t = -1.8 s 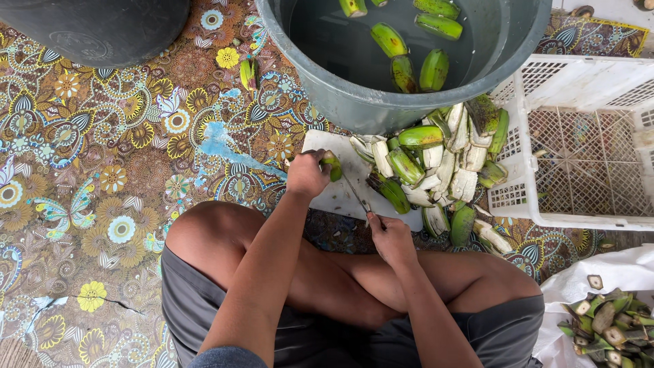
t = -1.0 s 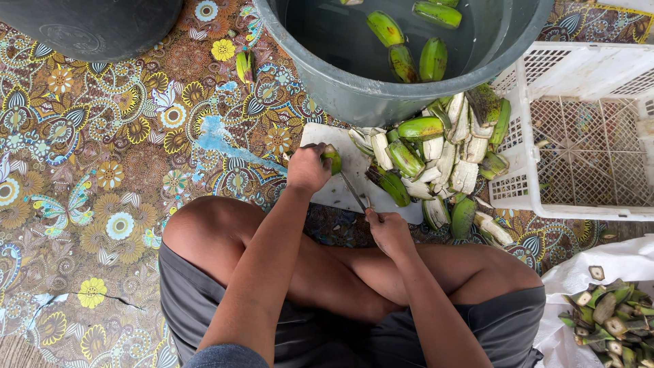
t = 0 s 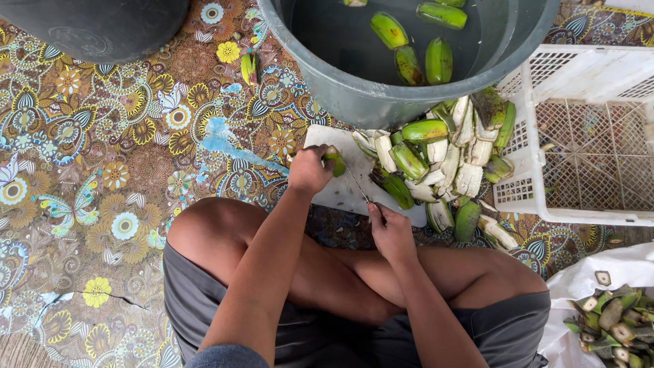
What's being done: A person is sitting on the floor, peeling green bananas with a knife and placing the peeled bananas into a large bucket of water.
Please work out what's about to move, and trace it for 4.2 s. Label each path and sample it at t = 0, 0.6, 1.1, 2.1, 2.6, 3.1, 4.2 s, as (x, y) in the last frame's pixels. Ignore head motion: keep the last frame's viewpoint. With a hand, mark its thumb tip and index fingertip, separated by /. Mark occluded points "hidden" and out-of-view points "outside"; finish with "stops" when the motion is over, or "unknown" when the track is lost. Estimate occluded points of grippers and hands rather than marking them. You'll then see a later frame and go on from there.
green banana: (332, 160) (332, 161) (332, 160) (345, 146) (387, 206) (388, 213) (379, 204)
kitchen knife: (366, 196) (365, 198) (366, 202) (381, 168) (382, 180) stops
left hand: (331, 167)/(328, 156) (330, 167)/(327, 156) (328, 168)/(326, 155) (336, 153)/(334, 149) (387, 218)/(381, 216) (368, 209)/(370, 223) (372, 209)/(372, 217)
right hand: (377, 212)/(375, 208) (378, 213)/(376, 211) (378, 219)/(374, 221) (385, 194)/(401, 187) (409, 201)/(399, 191) (415, 209)/(397, 200) (393, 202)/(382, 197)

